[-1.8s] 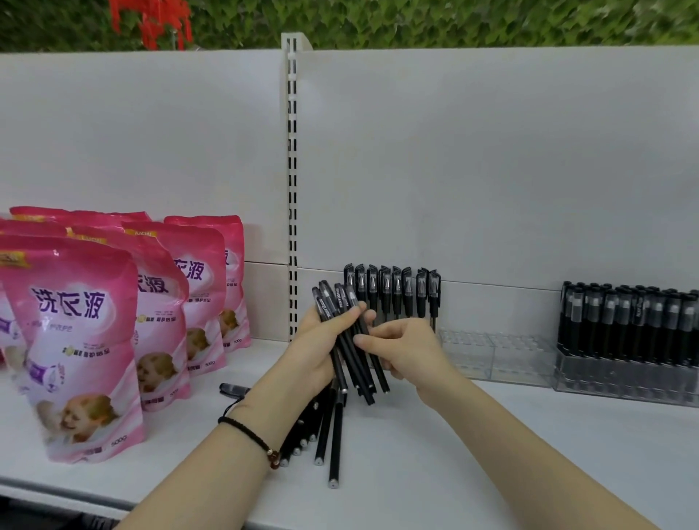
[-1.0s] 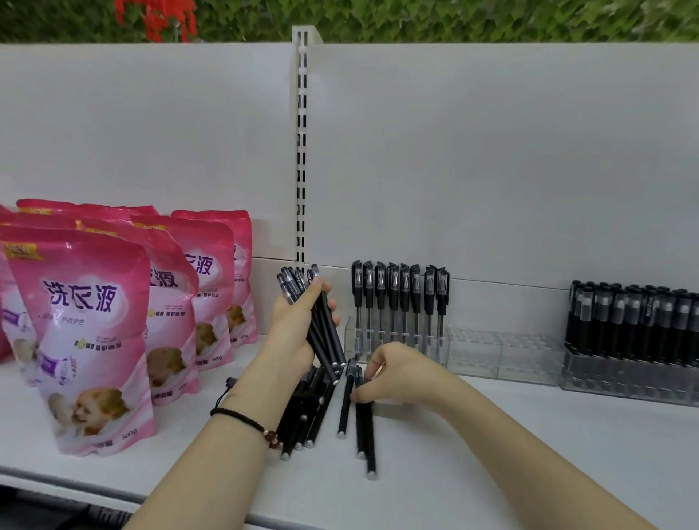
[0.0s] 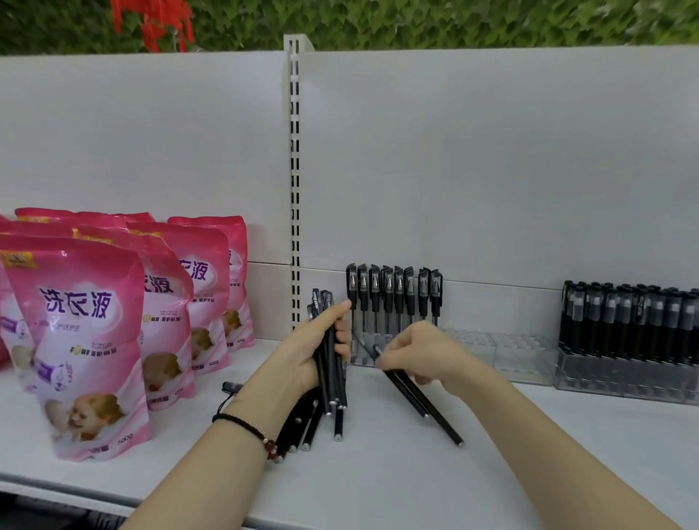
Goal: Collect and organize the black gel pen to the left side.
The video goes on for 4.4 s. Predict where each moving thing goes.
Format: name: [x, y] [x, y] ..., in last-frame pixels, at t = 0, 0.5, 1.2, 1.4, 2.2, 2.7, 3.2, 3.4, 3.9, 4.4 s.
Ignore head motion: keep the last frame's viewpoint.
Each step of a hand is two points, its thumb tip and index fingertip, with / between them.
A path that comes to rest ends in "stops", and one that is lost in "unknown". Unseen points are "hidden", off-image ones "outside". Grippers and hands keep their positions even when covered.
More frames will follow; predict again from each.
bunch of black gel pens: [329, 350] [347, 369] [288, 318] [287, 321] [316, 338] [349, 344] [341, 339] [336, 325] [343, 332] [556, 352]
pair of black gel pens: [410, 391] [372, 360] hidden hidden hidden hidden hidden hidden hidden hidden
pair of black gel pens: hidden hidden [325, 407] [323, 408] [388, 362] [374, 355] hidden hidden hidden hidden
left hand: [357, 306]/[345, 319] [375, 314]/[387, 336] [296, 274]/[287, 288] [295, 280]/[289, 292] [337, 289]/[336, 306] [363, 303]/[367, 304] [367, 312]/[358, 310] [362, 302]/[348, 299] [370, 312]/[355, 308] [589, 329]/[566, 320]
right hand: [376, 362]/[382, 365] [371, 321]/[376, 332] [323, 369]/[350, 371] [318, 386]/[349, 375] [363, 343]/[380, 353] [357, 334]/[362, 344] [352, 368]/[363, 370] [362, 368]/[375, 370] [412, 360]/[416, 348] [625, 373]/[616, 352]

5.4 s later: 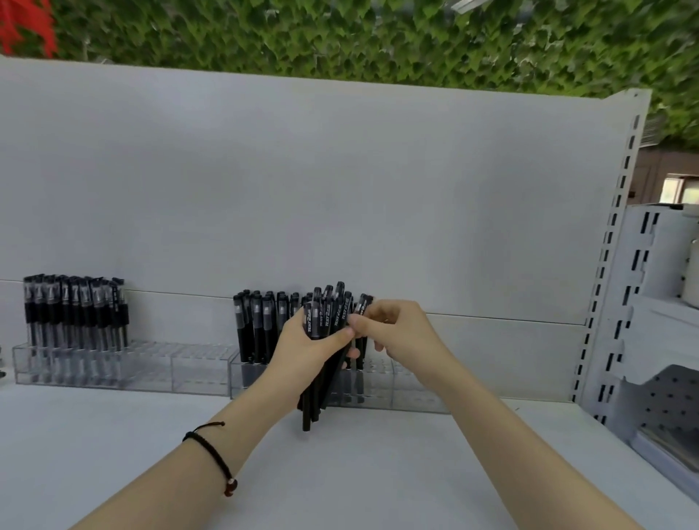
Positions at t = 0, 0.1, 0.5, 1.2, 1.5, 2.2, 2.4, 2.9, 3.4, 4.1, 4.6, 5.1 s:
bunch of black gel pens: [322, 353] [315, 353] [311, 362] [318, 364] [316, 376] [316, 374] [313, 371] [316, 376] [317, 379] [323, 378] [330, 387] [322, 378]
black gel pen: [343, 350] [350, 338] [404, 301] [364, 342] hidden hidden hidden hidden hidden hidden hidden hidden
black gel pen: hidden hidden hidden hidden [335, 354] [386, 327] [374, 342] hidden hidden hidden hidden hidden
black gel pen: hidden hidden hidden hidden hidden hidden hidden [336, 355] [399, 314] [371, 343] hidden hidden
black gel pen: hidden hidden hidden hidden hidden hidden hidden hidden hidden hidden [368, 353] [398, 320]
left hand: [355, 326]/[345, 313] [351, 324]/[342, 314] [342, 330]/[334, 330] [349, 337]/[347, 336] [351, 342]/[353, 335] [351, 346]/[353, 343] [345, 339]/[347, 340] [349, 342]/[348, 338] [345, 330]/[349, 345] [354, 337]/[358, 348] [365, 350]/[368, 346] [354, 337]/[350, 337]
right hand: [348, 313]/[355, 325] [359, 303]/[359, 315] [417, 275]/[413, 287] [368, 320]/[367, 321] [352, 314]/[356, 332] [388, 290]/[389, 307] [369, 312]/[377, 329] [347, 315]/[349, 324] [418, 278]/[414, 280] [379, 300]/[385, 318] [382, 306]/[382, 310] [406, 288]/[408, 290]

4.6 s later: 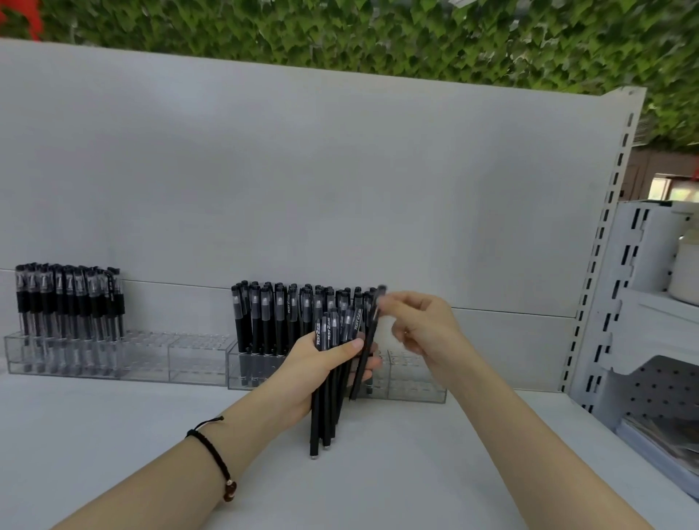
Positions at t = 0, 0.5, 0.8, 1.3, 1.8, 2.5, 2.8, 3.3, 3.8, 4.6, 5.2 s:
bunch of black gel pens: [329, 377] [321, 368] [320, 368] [325, 374] [319, 373] [324, 376] [320, 373] [324, 376] [326, 381] [312, 367] [320, 368]
black gel pen: [367, 343] [396, 311] [383, 333] hidden hidden hidden hidden hidden hidden hidden hidden
black gel pen: hidden hidden hidden [349, 350] [410, 299] hidden hidden hidden hidden hidden hidden
black gel pen: hidden hidden hidden hidden hidden [347, 349] [400, 307] [391, 326] hidden hidden hidden
black gel pen: hidden hidden hidden hidden hidden hidden hidden hidden [350, 360] [426, 307] [398, 324]
left hand: [364, 341]/[366, 337] [353, 327]/[349, 328] [353, 327]/[354, 327] [361, 337]/[362, 321] [350, 326]/[353, 326] [357, 331]/[361, 327] [355, 323]/[359, 324] [354, 323]/[353, 331] [357, 326]/[370, 330] [334, 310]/[343, 323] [348, 314]/[340, 333]
right hand: [381, 298]/[381, 301] [404, 280]/[406, 282] [384, 302]/[385, 305] [359, 312]/[359, 315] [424, 274]/[423, 271] [363, 302]/[361, 312] [420, 273]/[414, 278] [394, 294]/[395, 297] [360, 315]/[363, 318] [438, 277]/[444, 276] [402, 296]/[405, 295]

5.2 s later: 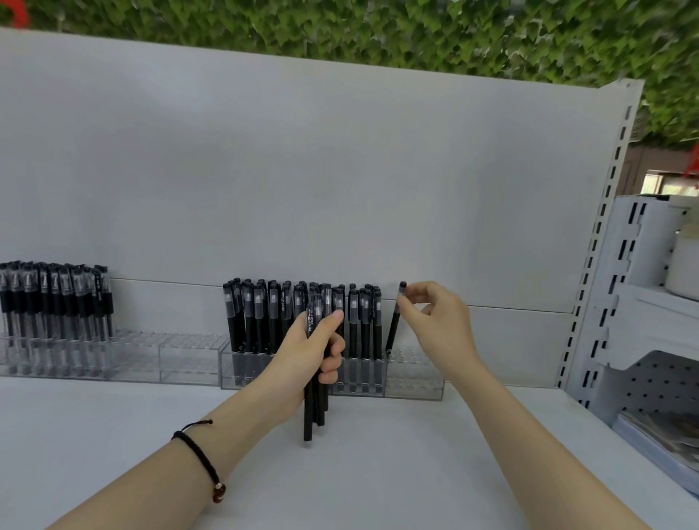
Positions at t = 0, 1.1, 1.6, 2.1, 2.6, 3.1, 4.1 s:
bunch of black gel pens: [315, 366] [324, 369] [322, 374] [320, 379] [310, 370] [321, 367] [321, 372]
black gel pen: hidden hidden hidden [346, 347] [418, 301] [411, 307] [393, 332]
left hand: [343, 311]/[335, 331] [346, 321]/[353, 330] [345, 322]/[349, 325] [357, 327]/[359, 326] [329, 304]/[343, 318] [335, 320]/[350, 319] [345, 318]/[347, 321]
right hand: [398, 292]/[401, 291] [401, 289]/[402, 288] [392, 327]/[390, 328] [362, 304]/[362, 305] [432, 267]/[427, 263] [422, 270]/[417, 266] [397, 303]/[401, 291]

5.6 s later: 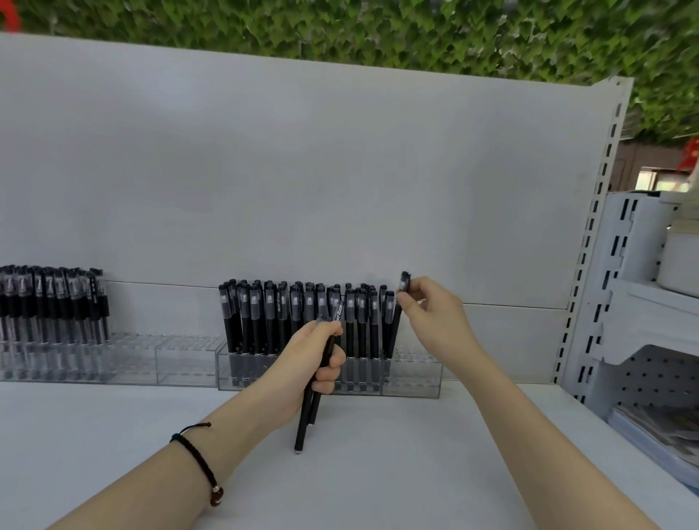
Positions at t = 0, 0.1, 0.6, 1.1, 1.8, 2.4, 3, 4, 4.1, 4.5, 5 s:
black gel pen: [396, 318] [390, 336] [387, 338] hidden hidden hidden hidden hidden hidden hidden hidden
black gel pen: hidden hidden [344, 346] [434, 273] [413, 309] [401, 334] [401, 334] [401, 334] [401, 334] [401, 334] hidden
black gel pen: hidden hidden hidden [311, 375] [329, 372] [348, 363] [420, 301] [405, 339] stops
left hand: [339, 321]/[345, 334] [337, 328]/[344, 333] [354, 325]/[363, 327] [328, 306]/[337, 332] [337, 320]/[354, 329] [354, 341]/[365, 336] [369, 364]/[355, 371] [362, 374]/[340, 380] [355, 371]/[334, 381] [219, 378]/[200, 377] outside
right hand: [400, 290]/[398, 292] [389, 306]/[391, 309] [370, 299]/[389, 310] [446, 252]/[442, 255] [416, 286]/[414, 286] [375, 293]/[379, 309] [438, 261]/[443, 261] [403, 304]/[415, 309] [402, 309]/[428, 326] [287, 350]/[285, 344] [41, 391]/[71, 365]

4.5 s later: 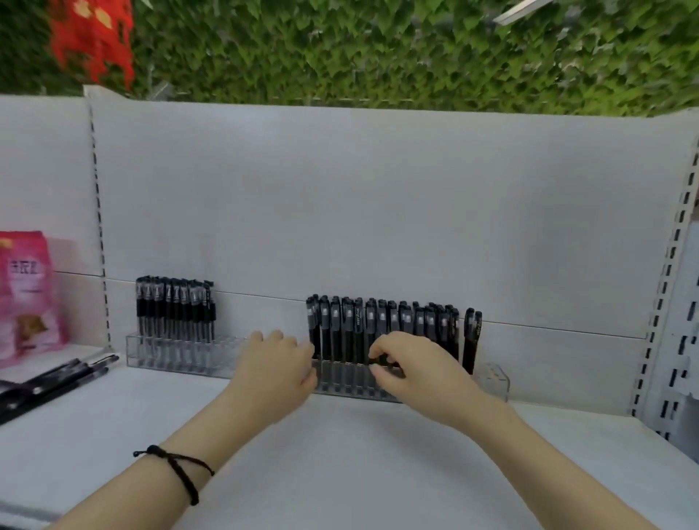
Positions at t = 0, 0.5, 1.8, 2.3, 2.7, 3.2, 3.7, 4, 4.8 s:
small bunch of black gel pens: hidden hidden [59, 347] [51, 350] [56, 352] [56, 350] [29, 327] [29, 328] [33, 335]
pair of black gel pens: hidden hidden [46, 405] [87, 396] [56, 342] [45, 326] hidden hidden hidden
black gel pen: hidden hidden hidden [36, 382] [36, 382] [30, 379] [23, 376] [86, 317] hidden
left hand: [304, 379]/[291, 376] [126, 344]/[122, 336] [85, 311]/[83, 329] [76, 312]/[77, 325] [82, 314]/[93, 330] [78, 305]/[108, 333] [50, 295]/[53, 310] [49, 297]/[47, 310] [51, 302]/[45, 315]
right hand: [368, 359]/[364, 353] [177, 377]/[194, 358] [57, 338]/[62, 360] [83, 390]/[108, 382] [81, 320]/[85, 328] [80, 303]/[85, 318] [38, 380]/[51, 381] [102, 332]/[93, 348] [37, 354]/[66, 378]

